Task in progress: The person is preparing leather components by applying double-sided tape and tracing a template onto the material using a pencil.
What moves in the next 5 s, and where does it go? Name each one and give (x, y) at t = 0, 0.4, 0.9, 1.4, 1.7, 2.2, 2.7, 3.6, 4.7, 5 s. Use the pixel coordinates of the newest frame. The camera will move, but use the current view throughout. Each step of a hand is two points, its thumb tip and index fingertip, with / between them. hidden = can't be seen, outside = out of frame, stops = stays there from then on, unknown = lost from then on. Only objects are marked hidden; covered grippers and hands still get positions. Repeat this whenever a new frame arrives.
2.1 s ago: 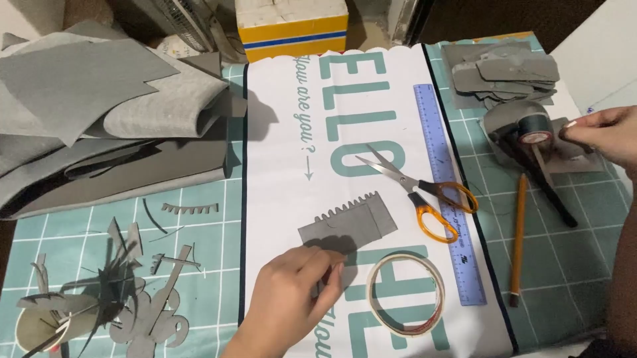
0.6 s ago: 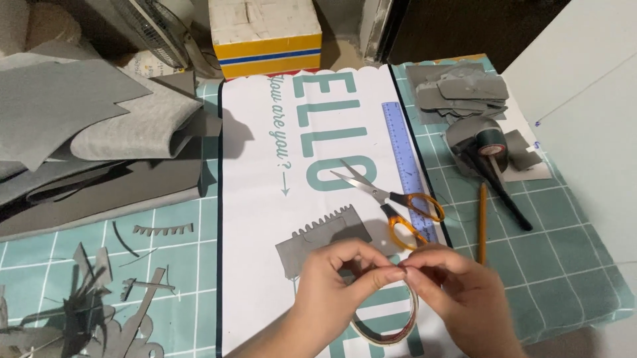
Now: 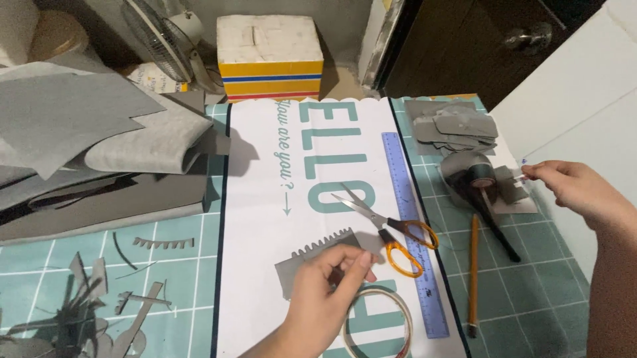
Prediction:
grey notched rectangular leather piece: (304, 264) (304, 264) (304, 264) (304, 264) (329, 254) (325, 248) (341, 245) (343, 249) (349, 224) (349, 224)
left hand: (369, 258)/(379, 265) (360, 255)/(379, 265) (316, 220)/(340, 233) (314, 268)/(301, 239) (303, 283)/(295, 243) (316, 274)/(313, 261) (331, 255)/(324, 249) (312, 247)/(307, 238) (320, 268)/(309, 232) (340, 249)/(340, 243)
right hand: (531, 166)/(524, 179) (517, 167)/(522, 185) (509, 176)/(528, 176) (459, 250)/(459, 243) (416, 251)/(423, 249) (361, 246)/(363, 210) (370, 246)/(374, 237) (508, 203)/(508, 202) (415, 261)/(427, 257) (400, 309)/(397, 301)

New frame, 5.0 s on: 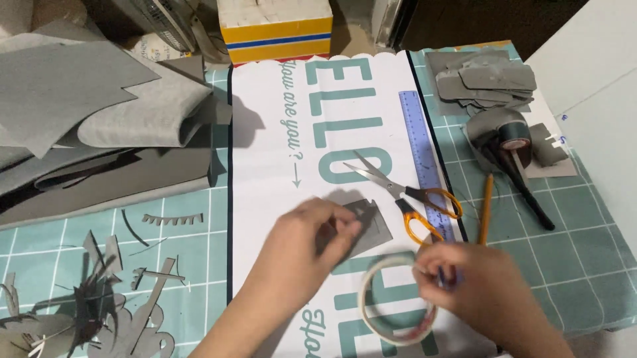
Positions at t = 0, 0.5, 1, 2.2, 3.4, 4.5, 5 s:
roll of white double-sided tape: (397, 298) (375, 213) (361, 236) (401, 211) (402, 219) (396, 230) (396, 214)
left hand: (356, 229)/(356, 222) (391, 251)/(399, 237) (341, 204)/(362, 210) (383, 240)/(384, 243) (381, 253)/(410, 231) (393, 259)/(384, 235) (398, 266)/(400, 255)
right hand: (421, 286)/(418, 279) (423, 225)/(426, 229) (369, 283)/(368, 268) (456, 242)/(422, 173) (429, 241)/(422, 212) (441, 227)/(423, 223) (419, 268)/(444, 214)

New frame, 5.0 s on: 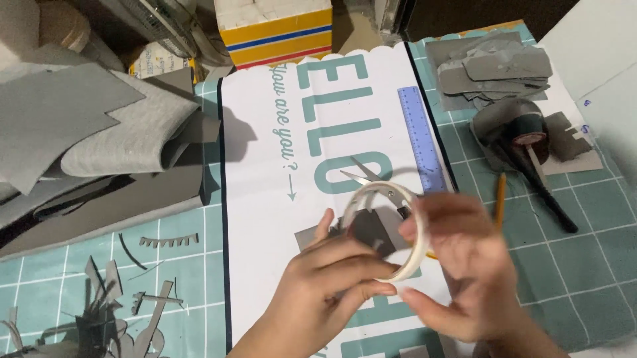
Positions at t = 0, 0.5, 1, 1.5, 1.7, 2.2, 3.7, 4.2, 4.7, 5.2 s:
roll of white double-sided tape: (385, 232) (387, 233) (384, 238) (377, 242) (382, 240) (382, 240) (400, 232) (412, 252) (378, 240) (371, 236)
left hand: (390, 289)/(392, 277) (377, 276)/(382, 280) (377, 277)/(382, 281) (380, 308)/(377, 241) (379, 287)/(387, 270) (383, 294)/(391, 285) (383, 280)/(402, 271) (400, 282)/(400, 291) (386, 285)/(403, 238) (373, 282)/(396, 267)
right hand: (414, 290)/(437, 232) (409, 279)/(386, 261) (409, 280)/(384, 258) (377, 290)/(364, 284) (376, 286)/(396, 287) (438, 294)/(408, 253) (425, 270)/(408, 270) (449, 243)/(435, 267) (397, 292)/(377, 288) (376, 290)/(368, 280)

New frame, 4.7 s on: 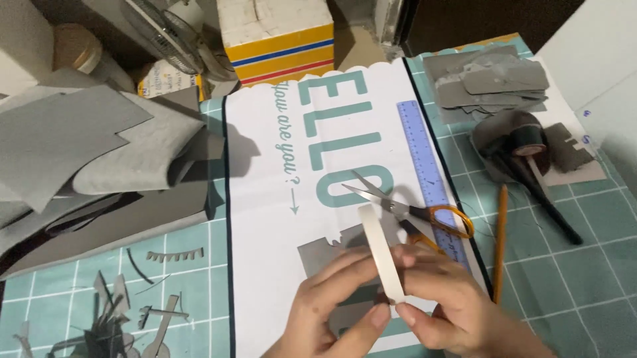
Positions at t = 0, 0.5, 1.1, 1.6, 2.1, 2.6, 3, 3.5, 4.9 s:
roll of white double-sided tape: (381, 255) (371, 251) (369, 256) (362, 263) (383, 285) (360, 274) (352, 277) (355, 282) (318, 284)
orange-handled scissors: (404, 212) (404, 212) (404, 212) (404, 212) (404, 212) (404, 212) (404, 212) (404, 212) (442, 313)
narrow white tape strip: hidden hidden hidden hidden hidden hidden (422, 276) (434, 303) (386, 274)
left hand: (390, 300)/(406, 253) (377, 297)/(399, 281) (385, 313)/(406, 274) (394, 305)/(395, 283) (432, 335)/(425, 307) (399, 318)/(373, 302) (385, 310)/(386, 279) (390, 315)/(388, 296) (357, 295)/(346, 276)
right hand: (402, 307)/(382, 301) (381, 303)/(373, 294) (380, 310)/(353, 288) (446, 278)/(444, 265) (441, 326)/(445, 309) (441, 278)/(445, 280) (460, 280)/(463, 274) (482, 310)/(492, 317) outside/(438, 324)

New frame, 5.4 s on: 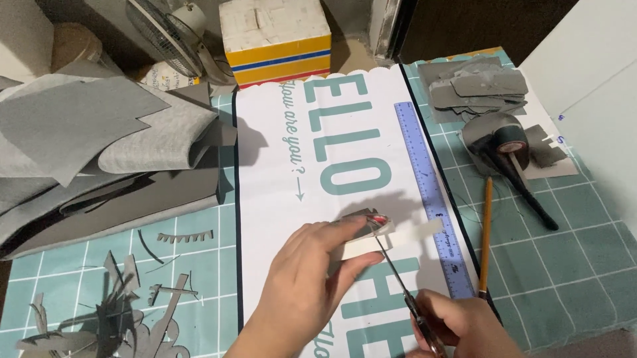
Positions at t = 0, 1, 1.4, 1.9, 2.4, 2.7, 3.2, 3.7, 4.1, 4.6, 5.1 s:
roll of white double-sided tape: (352, 237) (347, 215) (265, 215) (266, 225) stops
orange-handled scissors: (409, 297) (412, 283) (424, 280) (425, 295) (436, 299) (409, 297) (409, 293) (407, 290) (407, 287) (407, 288) (400, 291)
narrow white tape strip: (410, 234) (371, 224) (372, 241) (373, 259) (361, 217) (371, 222) (375, 225) (373, 222) (384, 243) (392, 246) (394, 250)
left hand: (379, 262)/(356, 223) (361, 254)/(356, 246) (290, 204)/(282, 206) (364, 250)/(353, 271) (356, 237)/(358, 227) (372, 246)/(370, 233) (376, 248)/(372, 238) (372, 242)/(370, 236) (385, 254)/(380, 251) (391, 261)/(387, 255) (392, 265)/(388, 259)
right hand: (394, 352)/(425, 345) (393, 322)/(444, 325) (411, 308)/(456, 304) (456, 313)/(464, 274) (420, 336)/(433, 322) (395, 354)/(411, 340) (400, 343)/(421, 340) (405, 333)/(427, 342) (401, 326)/(416, 336) (400, 323)/(409, 339) (393, 315)/(395, 331)

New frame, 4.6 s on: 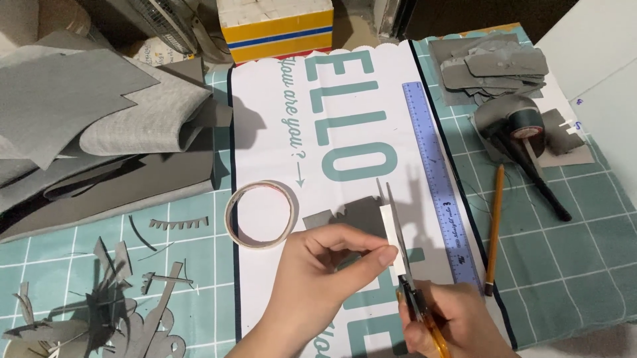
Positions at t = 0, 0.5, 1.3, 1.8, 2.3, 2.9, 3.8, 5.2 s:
orange-handled scissors: (408, 282) (400, 283) (420, 291) (418, 293) (402, 291) stops
narrow white tape strip: (394, 240) (397, 245) (385, 281) (376, 277) (327, 252) (345, 237) stops
narrow white tape strip: hidden hidden (402, 184) (395, 189) (321, 165) (306, 165) (312, 168) (353, 206)
left hand: (393, 256)/(389, 249) (393, 260)/(389, 254) (382, 275)/(386, 196) (375, 284)/(388, 194) (354, 251)/(327, 182) (331, 244)/(291, 175) (331, 245)/(297, 180) (344, 214)/(353, 223)
right hand: (400, 319)/(408, 334) (391, 307)/(393, 323) (426, 351)/(449, 307) (427, 349)/(470, 313) (439, 310)/(431, 258) (367, 235)/(372, 235) (364, 240)/(375, 238) (446, 319)/(432, 265)

